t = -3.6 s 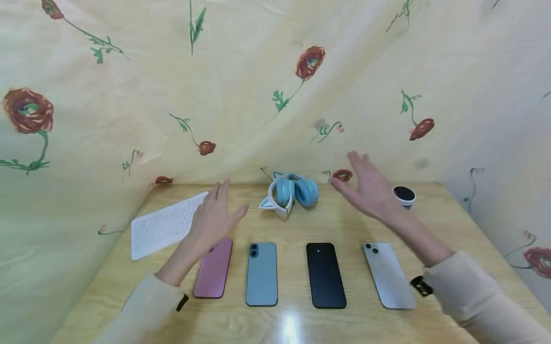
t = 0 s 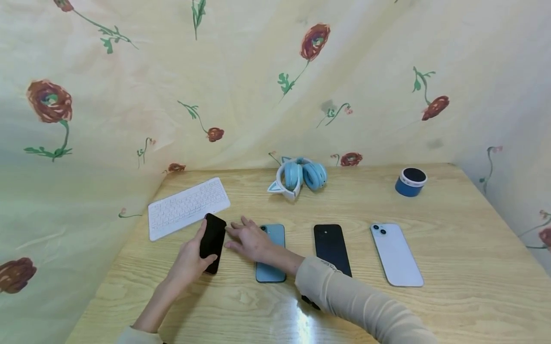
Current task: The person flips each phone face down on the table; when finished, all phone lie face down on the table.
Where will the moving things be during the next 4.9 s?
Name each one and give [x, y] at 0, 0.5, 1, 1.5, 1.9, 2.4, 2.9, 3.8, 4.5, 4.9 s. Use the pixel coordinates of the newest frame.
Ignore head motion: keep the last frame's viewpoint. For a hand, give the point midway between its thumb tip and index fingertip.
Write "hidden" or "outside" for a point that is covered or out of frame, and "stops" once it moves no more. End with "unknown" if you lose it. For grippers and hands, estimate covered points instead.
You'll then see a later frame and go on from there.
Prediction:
teal blue smartphone: [271, 253] [271, 253] [271, 253] [271, 253] [271, 253] [271, 253] [272, 250] [268, 239] [260, 231] [254, 235]
left hand: [219, 237] [218, 242] [218, 246] [219, 250] [244, 240] [284, 250] [290, 256] [277, 250] [266, 237] [264, 239]
right hand: [234, 237] [231, 239] [231, 241] [229, 241] [262, 226] [285, 233] [290, 234] [289, 225] [280, 227] [276, 231]

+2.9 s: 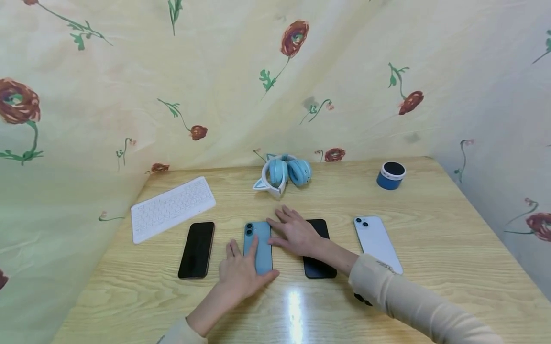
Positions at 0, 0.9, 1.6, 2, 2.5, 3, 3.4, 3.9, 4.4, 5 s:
teal blue smartphone: [257, 247] [254, 237] [245, 229] [239, 233] [240, 242] [240, 247] stops
left hand: [276, 252] [263, 247] [252, 235] [249, 237] [249, 246] [250, 249] [278, 246] [327, 246] [334, 252] [339, 249]
right hand: [276, 231] [275, 222] [265, 224] [262, 229] [257, 234] [256, 236] [293, 218] [327, 219] [334, 227] [338, 232]

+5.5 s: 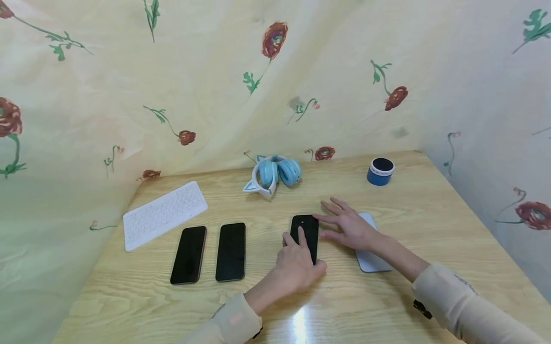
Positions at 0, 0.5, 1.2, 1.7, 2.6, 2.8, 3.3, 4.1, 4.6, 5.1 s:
black smartphone: [305, 241] [299, 231] [287, 228] [283, 234] [281, 239] stops
white smartphone: [370, 243] [370, 243] [370, 243] [370, 243] [370, 243] [370, 243] [370, 243] [370, 240] [368, 238] [362, 230]
left hand: [319, 243] [315, 236] [299, 233] [295, 236] [299, 239] [332, 239] [390, 244] [403, 251] [399, 246] [387, 234]
right hand: [325, 225] [316, 218] [307, 228] [300, 233] [307, 230] [339, 218] [388, 227] [390, 229] [391, 229] [379, 227]

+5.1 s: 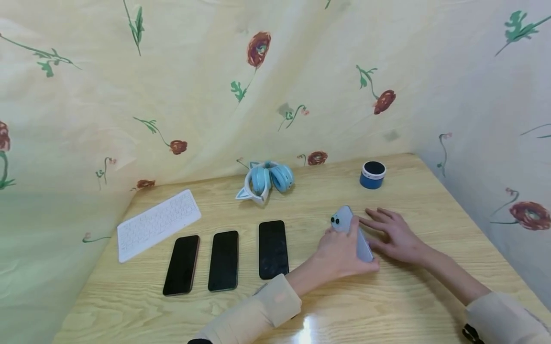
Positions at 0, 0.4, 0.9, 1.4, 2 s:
white smartphone: [352, 234] [342, 235] [341, 238] [339, 241] [339, 243]
left hand: [378, 237] [361, 238] [350, 239] [345, 247] [347, 248]
right hand: [371, 231] [360, 232] [356, 233] unknown

